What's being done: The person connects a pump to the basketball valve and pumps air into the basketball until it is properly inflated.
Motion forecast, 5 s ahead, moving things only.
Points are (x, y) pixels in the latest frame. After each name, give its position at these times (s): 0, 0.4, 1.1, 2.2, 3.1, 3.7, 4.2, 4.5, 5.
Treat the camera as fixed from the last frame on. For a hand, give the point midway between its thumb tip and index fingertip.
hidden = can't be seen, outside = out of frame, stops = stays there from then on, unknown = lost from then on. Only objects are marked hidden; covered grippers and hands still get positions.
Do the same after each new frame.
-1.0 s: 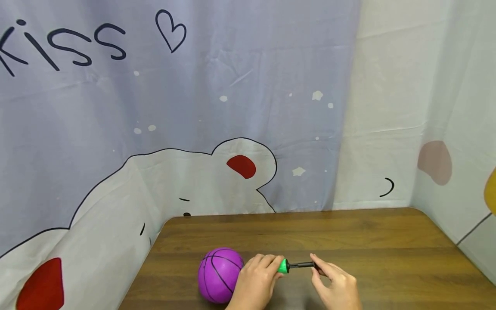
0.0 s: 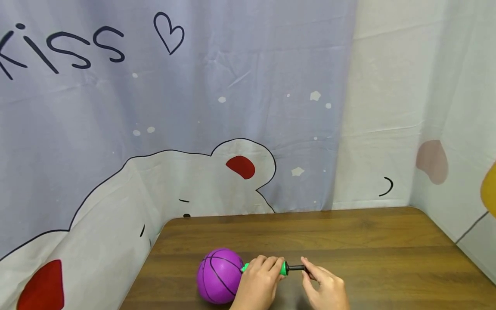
left hand: (281, 266) (282, 266) (274, 259) (276, 261) (281, 269) (274, 261) (280, 266) (280, 267) (272, 261)
right hand: (300, 263) (304, 262) (320, 255) (323, 256) (296, 266) (323, 256) (301, 263) (295, 264) (321, 257)

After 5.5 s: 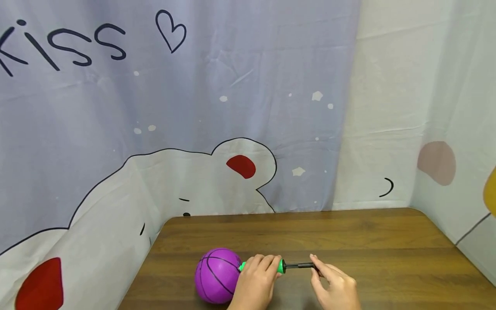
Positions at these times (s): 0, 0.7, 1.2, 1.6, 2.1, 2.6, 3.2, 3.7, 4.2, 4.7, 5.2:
right hand: (309, 261) (310, 259) (320, 256) (300, 259) (305, 258) (320, 253) (293, 262) (314, 257) (317, 258) (294, 264) (317, 257)

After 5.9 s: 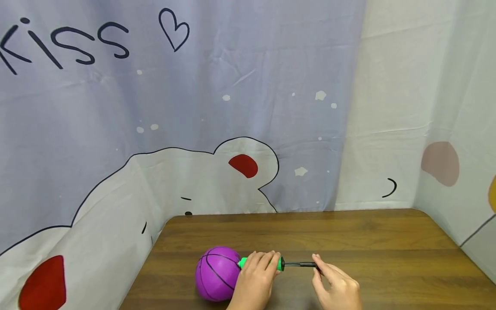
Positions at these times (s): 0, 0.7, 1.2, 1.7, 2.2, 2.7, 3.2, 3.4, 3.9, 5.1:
green hand pump: (267, 263) (275, 269) (268, 264) (273, 268) (275, 268) (268, 262) (275, 268) (276, 268) (267, 261) (276, 269)
right hand: (311, 261) (305, 263) (327, 256) (306, 263) (309, 262) (326, 257) (302, 262) (302, 264) (325, 256) (298, 264)

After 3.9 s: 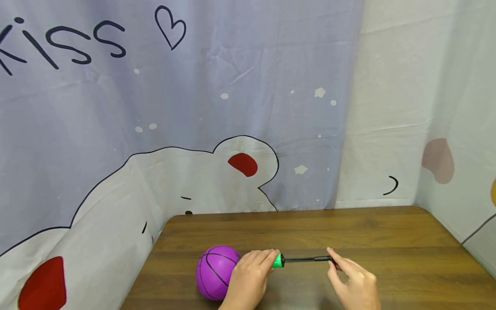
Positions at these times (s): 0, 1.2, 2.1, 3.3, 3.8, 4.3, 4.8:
purple basketball: (219, 273) (219, 273) (219, 273) (219, 273) (226, 276) (229, 275) (231, 274)
green hand pump: (267, 261) (276, 268) (268, 263) (273, 271) (279, 270) stops
left hand: (274, 259) (285, 265) (276, 259) (283, 267) (262, 266) (244, 268) (247, 266)
right hand: (325, 255) (298, 263) (318, 253) (294, 264) (299, 264) (301, 264) (294, 265)

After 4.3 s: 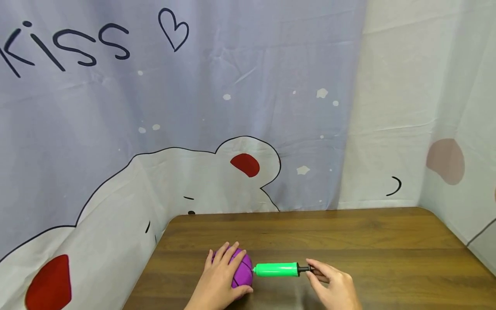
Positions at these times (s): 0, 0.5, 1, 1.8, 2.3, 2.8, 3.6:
green hand pump: (282, 270) (283, 268) (283, 268) (285, 268) (288, 270) (292, 271) (336, 268)
right hand: (303, 264) (296, 265) (284, 266) (282, 263) (286, 265) (294, 263) (328, 267)

